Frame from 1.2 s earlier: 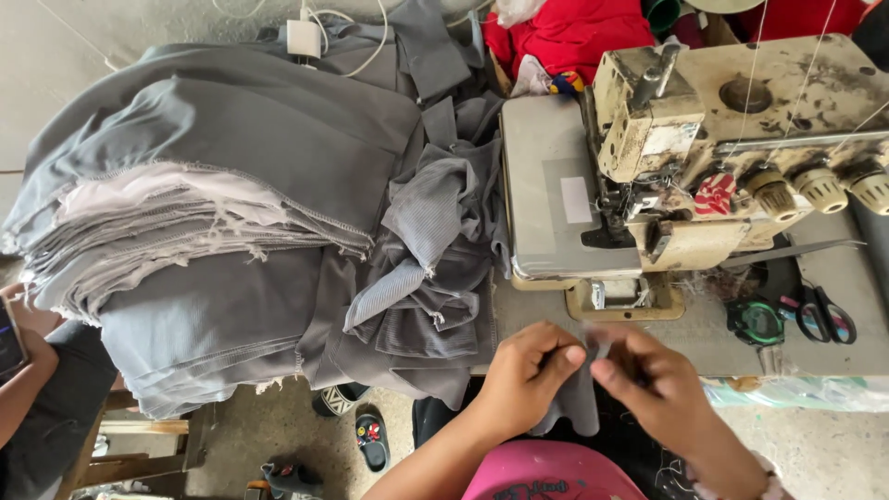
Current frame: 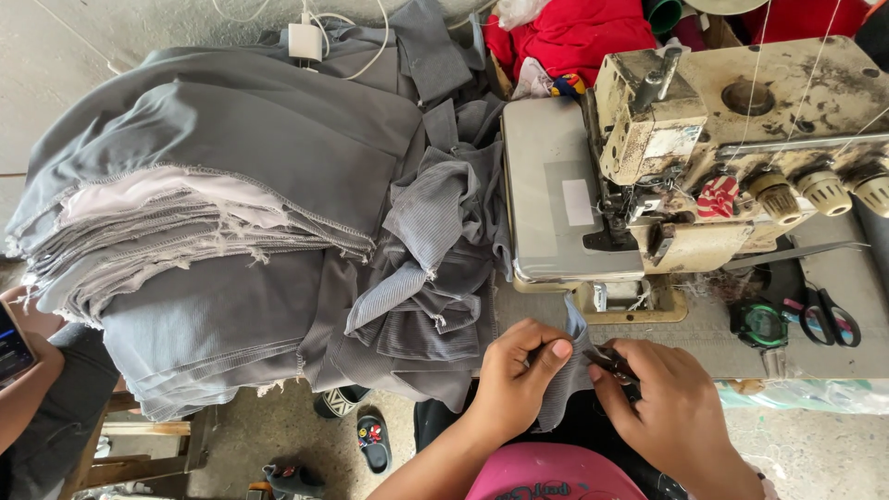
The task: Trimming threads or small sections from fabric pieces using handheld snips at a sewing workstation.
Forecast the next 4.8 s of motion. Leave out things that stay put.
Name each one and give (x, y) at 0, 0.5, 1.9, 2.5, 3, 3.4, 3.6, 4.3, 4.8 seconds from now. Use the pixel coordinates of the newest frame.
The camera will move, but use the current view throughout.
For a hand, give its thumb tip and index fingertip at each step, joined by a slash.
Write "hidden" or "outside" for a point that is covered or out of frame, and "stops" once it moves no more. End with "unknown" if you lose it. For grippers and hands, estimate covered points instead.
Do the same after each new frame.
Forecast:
small grey ribbed fabric cuff: (567, 367) (567, 365) (603, 385) (581, 379) (590, 377) (586, 390) (575, 377) stops
dark metal thread snips: (611, 365) (610, 366) hidden (642, 403) (640, 386) (638, 375) (637, 369) (604, 371) (604, 370)
left hand: (568, 342)/(566, 355) (570, 345)/(569, 356) (589, 358)/(589, 368) (572, 344)/(570, 358) (576, 349)/(575, 352) (580, 356)/(576, 364) (569, 341)/(567, 360) (569, 342)/(560, 366) (570, 340)/(548, 374)
right hand: (600, 370)/(608, 358) (599, 368)/(607, 357) (601, 416)/(619, 410) (605, 382)/(605, 364) (583, 445)/(586, 451) (612, 369)/(616, 373) (614, 366)/(627, 342) (600, 368)/(611, 378) (601, 369)/(614, 382)

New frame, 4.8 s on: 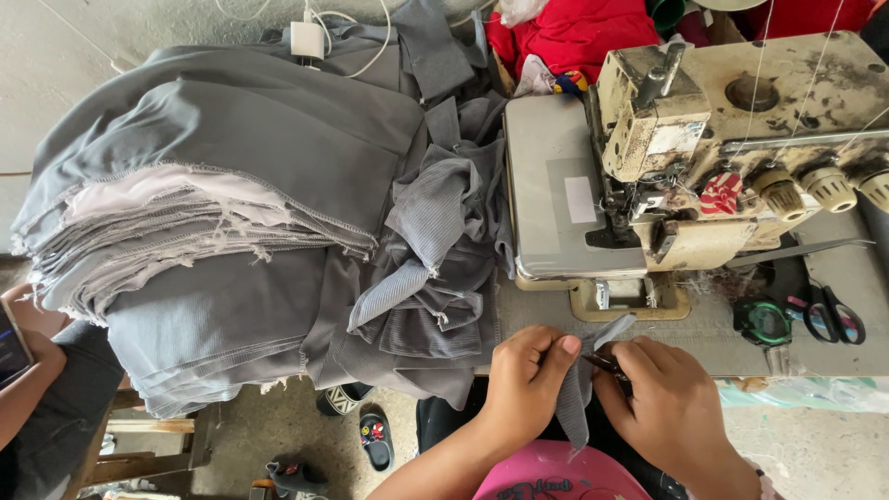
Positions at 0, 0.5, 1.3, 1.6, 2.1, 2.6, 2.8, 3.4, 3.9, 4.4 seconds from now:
small grey ribbed fabric cuff: (578, 381) (579, 368) (591, 374) (593, 321) (584, 372) (572, 374) stops
dark metal thread snips: (607, 367) (607, 461) (656, 350) (652, 358) (646, 368) (649, 380) (649, 377) (624, 370) stops
left hand: (573, 337)/(550, 371) (563, 321)/(553, 348) (606, 370)/(597, 341) (576, 351)/(570, 312) (565, 379)/(548, 303) (556, 388)/(572, 321) (560, 348)/(554, 350) (569, 345)/(555, 366) (579, 352)/(571, 366) (576, 351)/(570, 364)
right hand: (604, 366)/(617, 379) (585, 427)/(600, 418) (615, 365)/(615, 368) (619, 404)/(618, 416) (632, 349)/(592, 342) (603, 386)/(596, 369) (604, 378)/(601, 354) (605, 365)/(614, 359) stops

